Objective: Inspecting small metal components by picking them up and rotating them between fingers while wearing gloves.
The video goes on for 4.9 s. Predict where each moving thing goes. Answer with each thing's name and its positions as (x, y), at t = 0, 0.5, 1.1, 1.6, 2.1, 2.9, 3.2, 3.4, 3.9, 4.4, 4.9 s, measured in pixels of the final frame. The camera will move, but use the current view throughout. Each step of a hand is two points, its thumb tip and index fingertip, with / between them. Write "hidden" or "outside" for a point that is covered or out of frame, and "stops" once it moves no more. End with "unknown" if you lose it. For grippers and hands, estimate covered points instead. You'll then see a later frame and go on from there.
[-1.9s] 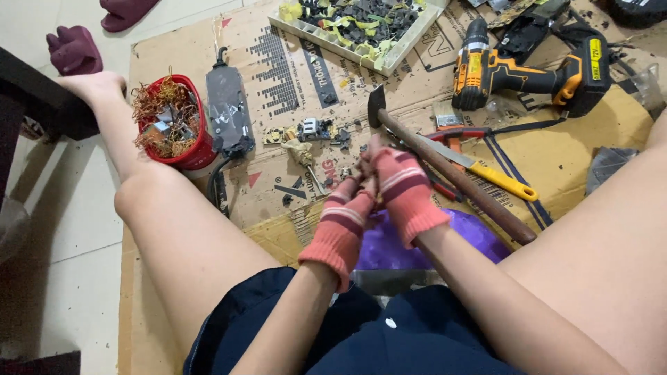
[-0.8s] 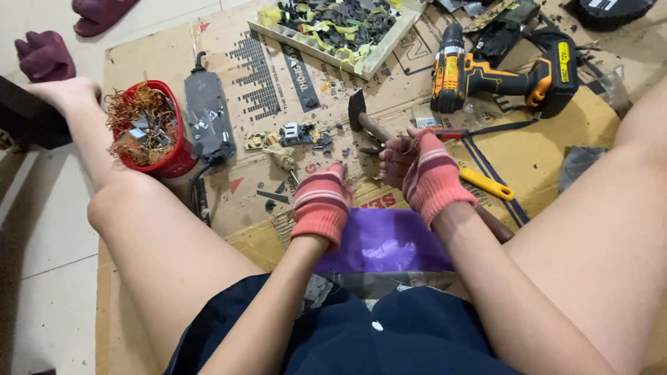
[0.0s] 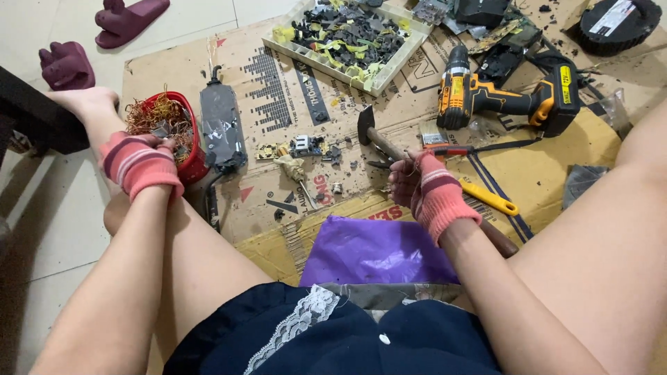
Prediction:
small wire-wound transformer bobbin: (338, 189) (338, 189) (338, 189) (342, 151) (349, 174) (362, 182) (368, 176) (363, 178) (362, 181) (362, 184) (371, 180)
left hand: (173, 138)/(163, 142) (174, 123)/(158, 118) (188, 162)/(166, 150) (317, 172)/(313, 174) (363, 177)/(355, 161) (361, 188)/(351, 163) (363, 178)/(365, 170) (360, 175)/(362, 167) (364, 183)/(364, 176) (356, 178)/(356, 178) (373, 178)/(370, 178)
right hand: (416, 152)/(394, 168) (402, 166)/(394, 175) (350, 191)/(346, 175) (339, 156)/(346, 146) (355, 189)/(367, 156) (361, 187)/(368, 166) (361, 180)/(367, 158) (362, 177)/(371, 158) (367, 179)/(372, 169) (369, 182)/(374, 181) (381, 178)/(392, 184)

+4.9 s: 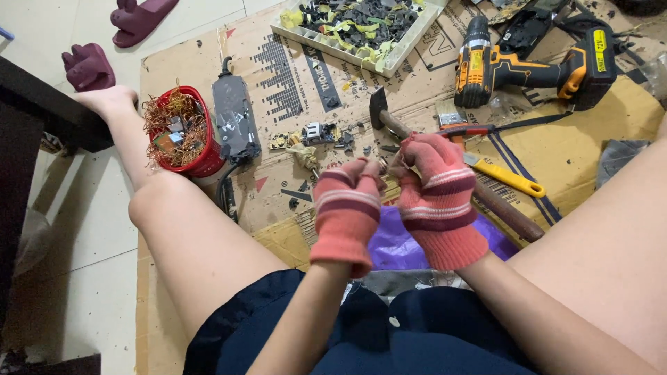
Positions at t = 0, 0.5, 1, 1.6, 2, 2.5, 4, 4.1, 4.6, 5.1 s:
small wire-wound transformer bobbin: (381, 165) (370, 158) (403, 189) (359, 170) (370, 173) (347, 166) (344, 163) (331, 164) (356, 177) (369, 181)
left hand: (384, 163)/(381, 163) (364, 156)/(362, 160) (402, 191)/(406, 191) (354, 170)/(359, 171) (366, 175)/(368, 171) (346, 161)/(342, 166) (343, 159)/(341, 158) (328, 157)/(319, 160) (354, 168)/(351, 168) (367, 178)/(371, 178)
right hand: (391, 162)/(403, 169) (392, 156)/(392, 155) (415, 148)/(410, 146) (403, 159)/(411, 130) (373, 152)/(381, 159) (373, 168)/(376, 161) (367, 177)/(367, 166) (364, 181)/(362, 169) (369, 197)/(360, 186) (382, 184)/(385, 182)

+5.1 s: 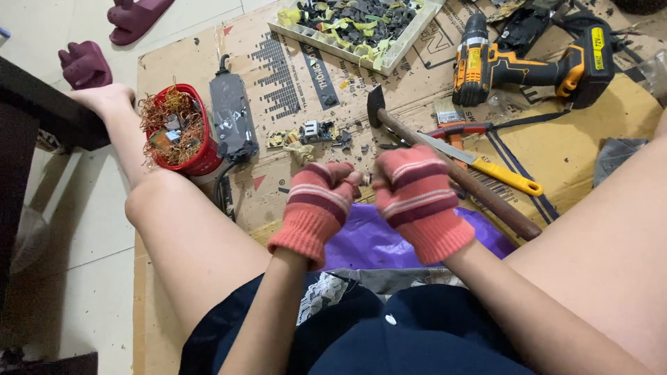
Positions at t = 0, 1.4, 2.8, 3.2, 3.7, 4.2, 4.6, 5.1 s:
small wire-wound transformer bobbin: (365, 179) (339, 168) (344, 168) (337, 165) (370, 191) (369, 178) (371, 180) (332, 169)
left hand: (362, 176)/(366, 175) (338, 159)/(339, 160) (336, 168)/(338, 167) (333, 158)/(334, 167) (366, 196)/(368, 195) (369, 170)/(362, 171) (360, 182)/(361, 179) (327, 163)/(328, 167)
right hand: (378, 182)/(380, 179) (344, 190)/(373, 131) (386, 218)/(367, 226) (391, 209)/(387, 207) (378, 160)/(366, 160) (391, 134)/(390, 130) (407, 134)/(397, 137) (375, 170)/(368, 161)

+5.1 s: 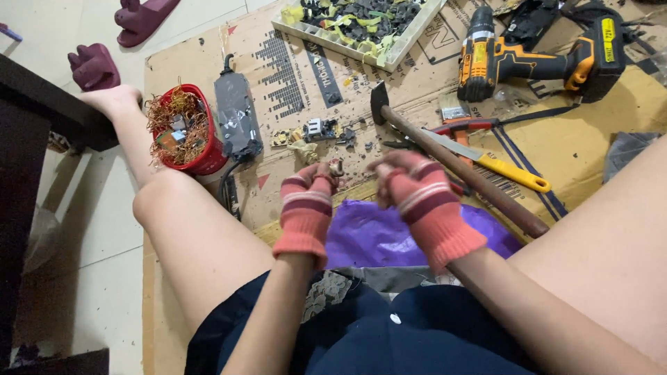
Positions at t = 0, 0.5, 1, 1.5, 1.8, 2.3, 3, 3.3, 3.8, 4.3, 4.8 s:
small wire-wound transformer bobbin: (336, 168) (371, 188) (369, 193) (363, 201) (311, 153) (342, 180) (370, 179) (352, 172) (364, 187) (358, 166) (354, 171)
left hand: (330, 162)/(332, 166) (367, 182)/(367, 189) (362, 184)/(367, 191) (359, 192)/(362, 200) (304, 152)/(313, 156) (349, 182)/(347, 186) (368, 172)/(369, 175) (359, 170)/(358, 175) (360, 185)/(361, 186) (352, 160)/(355, 165) (351, 163)/(349, 169)
right hand: (379, 169)/(371, 160) (376, 180)/(373, 188) (400, 171)/(387, 161) (408, 159)/(396, 150) (376, 207)/(376, 211) (381, 137)/(384, 138) (385, 184)/(373, 179) (373, 204)/(352, 196) (370, 175)/(365, 173) (393, 163)/(379, 154) (389, 168)/(383, 160)

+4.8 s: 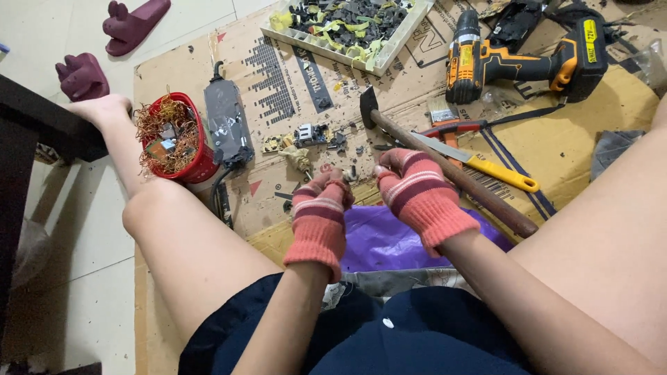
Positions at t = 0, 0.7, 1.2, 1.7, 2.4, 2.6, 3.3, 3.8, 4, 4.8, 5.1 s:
small wire-wound transformer bobbin: (345, 176) (374, 205) (397, 228) (349, 183) (351, 183) (359, 193) (358, 199) (350, 199) (376, 233) (340, 171) (332, 170)
left hand: (341, 168)/(340, 173) (356, 195)/(354, 195) (391, 225)/(398, 224) (344, 176)/(340, 180) (343, 176)/(353, 185) (357, 188)/(362, 195) (357, 200)/(363, 201) (347, 190)/(350, 192) (373, 224)/(380, 229) (335, 166)/(344, 173) (327, 166)/(339, 174)
right hand: (379, 172)/(373, 164) (359, 168)/(352, 165) (417, 122)/(406, 126) (392, 150)/(385, 149) (373, 185)/(363, 188) (375, 183)/(359, 175) (346, 180)/(346, 180) (362, 169)/(361, 172) (371, 163)/(366, 170) (359, 166)/(369, 167) (346, 182)/(348, 184)

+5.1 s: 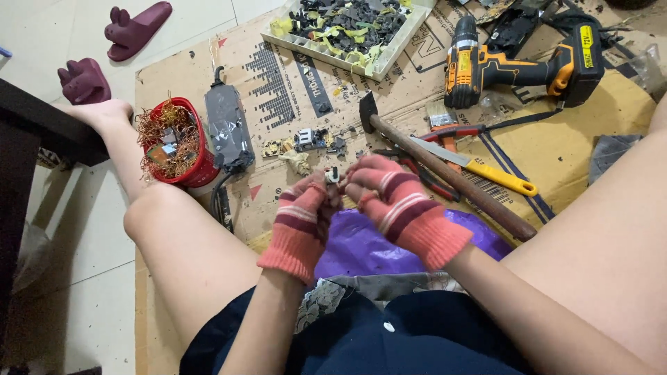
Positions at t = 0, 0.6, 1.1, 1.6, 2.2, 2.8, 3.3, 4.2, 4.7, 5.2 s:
small wire-wound transformer bobbin: (331, 175) (332, 196) (347, 198) (363, 200) (348, 208) (353, 199) (356, 201) (376, 201) (365, 191) (350, 185)
left hand: (327, 172)/(338, 180) (333, 192)/(336, 197) (347, 202)/(349, 207) (356, 191)/(363, 193) (352, 205)/(347, 203) (349, 190)/(355, 200) (357, 195)/(358, 199) (380, 201)/(372, 196) (362, 178)/(371, 183) (351, 181)/(355, 183)
right hand: (345, 187)/(347, 190) (342, 215)/(329, 215) (338, 194)/(332, 191) (375, 148)/(374, 153) (367, 160)/(352, 171) (365, 188)/(358, 190) (360, 179)/(354, 168) (387, 156)/(382, 146) (387, 146)/(391, 142) (358, 164)/(371, 156)

